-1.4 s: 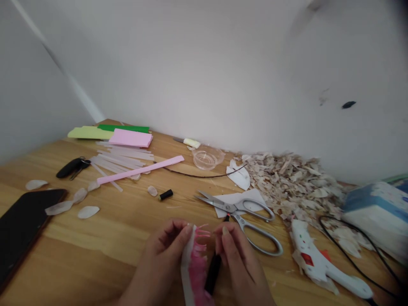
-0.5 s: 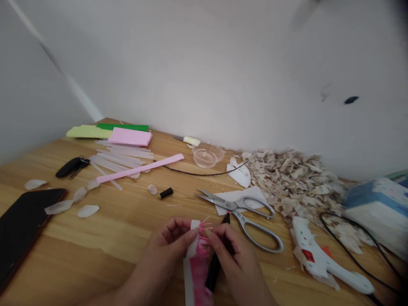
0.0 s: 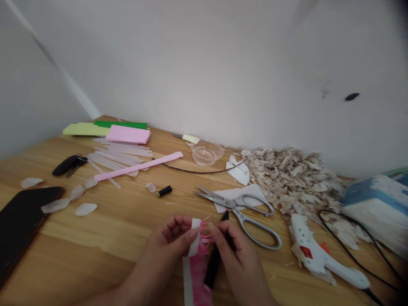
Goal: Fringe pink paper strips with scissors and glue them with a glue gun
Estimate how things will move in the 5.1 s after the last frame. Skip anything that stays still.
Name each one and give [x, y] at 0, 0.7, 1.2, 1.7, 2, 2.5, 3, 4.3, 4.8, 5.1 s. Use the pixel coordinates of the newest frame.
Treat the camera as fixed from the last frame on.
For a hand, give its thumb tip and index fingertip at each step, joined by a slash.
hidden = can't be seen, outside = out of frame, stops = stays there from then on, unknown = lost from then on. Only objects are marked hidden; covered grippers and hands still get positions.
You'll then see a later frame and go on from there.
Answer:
left hand: [202, 228]/[197, 227] [198, 226]/[190, 221] [201, 231]/[190, 224] [201, 232]/[197, 228] [204, 229]/[202, 231] [202, 231]/[197, 236] [205, 233]/[198, 228] [210, 237]/[199, 228] [205, 239]/[194, 226] [203, 239]/[194, 225]
right hand: [212, 227]/[211, 242] [209, 233]/[203, 242] [211, 238]/[210, 254] [212, 238]/[207, 248] [210, 236]/[205, 241] [217, 238]/[216, 255] [218, 239]/[218, 258] [214, 241]/[213, 259] [217, 240]/[218, 268] [213, 239]/[212, 263]

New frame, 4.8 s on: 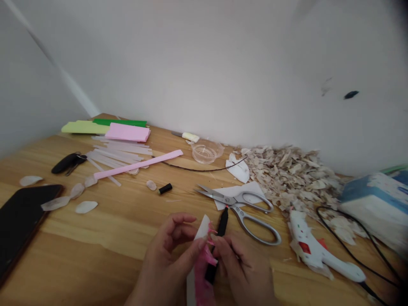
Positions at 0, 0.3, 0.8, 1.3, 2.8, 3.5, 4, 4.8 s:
left hand: [206, 235]/[195, 222] [204, 235]/[194, 221] [202, 235]/[197, 221] [201, 238]/[199, 219] [207, 234]/[184, 213] [206, 235]/[182, 213] [206, 232]/[182, 212] [204, 230]/[180, 210]
right hand: [218, 235]/[218, 263] [214, 235]/[213, 259] [215, 237]/[214, 255] [219, 233]/[219, 259] [214, 236]/[210, 250] [213, 236]/[208, 245] [213, 237]/[208, 250] [212, 235]/[209, 249]

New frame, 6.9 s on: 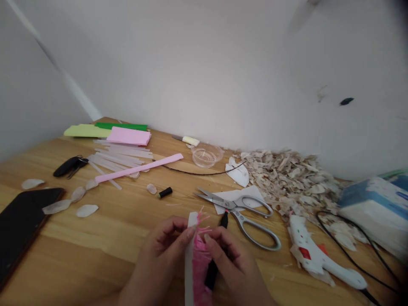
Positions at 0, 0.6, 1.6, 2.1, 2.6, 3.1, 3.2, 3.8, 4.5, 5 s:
fringed pink and white paper strip: [197, 265] [196, 266] [195, 265] [196, 301] stops
plain light pink paper strip: [140, 168] [140, 168] [140, 168] [139, 166] [155, 207] [235, 298] [233, 297] [212, 290] [218, 285] [218, 286]
left hand: [198, 228]/[197, 233] [195, 228]/[196, 232] [196, 228]/[198, 234] [160, 165]/[158, 158] [178, 171]/[174, 168] outside/[241, 301] [248, 296]/[239, 274] [209, 233]/[202, 218] [227, 246]/[218, 240] [228, 247]/[220, 242]
right hand: [205, 237]/[198, 240] [206, 239]/[201, 240] [210, 238]/[204, 242] [222, 231]/[222, 254] [231, 223]/[224, 230] [231, 231]/[228, 238] [231, 229]/[229, 236] [221, 236]/[211, 244] [225, 233]/[227, 252] [227, 233]/[224, 253]

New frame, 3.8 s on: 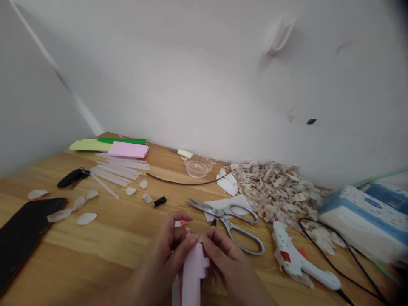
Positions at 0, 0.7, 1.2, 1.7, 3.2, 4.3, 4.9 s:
plain light pink paper strip: [193, 275] [198, 272] [198, 270] [197, 269] [198, 269] [189, 274] [192, 268]
left hand: [195, 234]/[191, 222] [208, 243]/[204, 241] [208, 243]/[204, 242] [205, 237]/[197, 244] [202, 236]/[198, 241] [206, 248]/[207, 245] [206, 242]/[202, 236]
right hand: [204, 235]/[198, 246] [210, 235]/[212, 253] [211, 235]/[209, 253] [210, 240]/[206, 250] [209, 227]/[211, 243] [209, 233]/[210, 249] [208, 240]/[207, 239]

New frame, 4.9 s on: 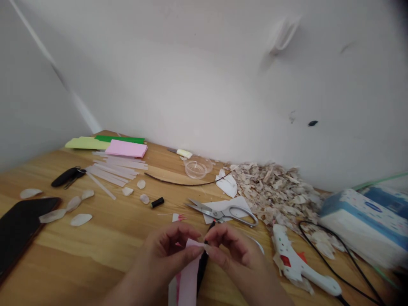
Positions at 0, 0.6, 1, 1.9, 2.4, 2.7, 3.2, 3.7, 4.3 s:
plain light pink paper strip: [189, 277] [187, 277] [186, 277] [191, 275] [194, 276] [199, 275] [200, 276] [202, 275] [199, 271]
left hand: [204, 246]/[201, 240] [202, 241]/[196, 234] [203, 240]/[195, 231] [201, 240]/[197, 237] [202, 245]/[203, 238] [203, 247]/[203, 244] [203, 250]/[204, 253] [202, 247]/[206, 252] [206, 251]/[205, 244]
right hand: [206, 244]/[206, 243] [207, 240]/[206, 241] [204, 237]/[201, 240] [206, 242]/[203, 242] [209, 242]/[207, 243] [210, 244]/[206, 245] [211, 243]/[211, 253] [213, 237]/[208, 238] [213, 232]/[212, 243]

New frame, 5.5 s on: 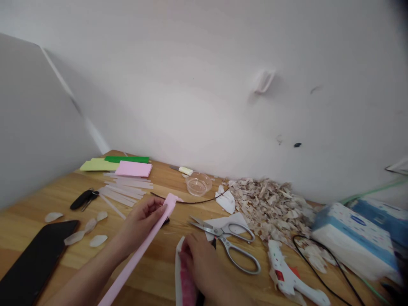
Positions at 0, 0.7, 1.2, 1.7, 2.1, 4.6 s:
fringed pink and white paper strip: [184, 274] [300, 235] [304, 238] stops
plain light pink paper strip: [140, 251] [175, 271] [173, 260] [178, 249] [168, 245] [143, 253]
silver scissors: [221, 235] [221, 235] [221, 235] [222, 234] [233, 221] hidden
left hand: [173, 204]/[170, 209] [198, 244]/[192, 252] [194, 233]/[194, 231] [200, 232]/[195, 218] [192, 217]/[183, 209] [180, 209]/[173, 198]
right hand: [188, 252]/[184, 249] [318, 229]/[315, 231] [242, 247]/[237, 243] [244, 250]/[233, 235] [248, 237]/[245, 226] unknown

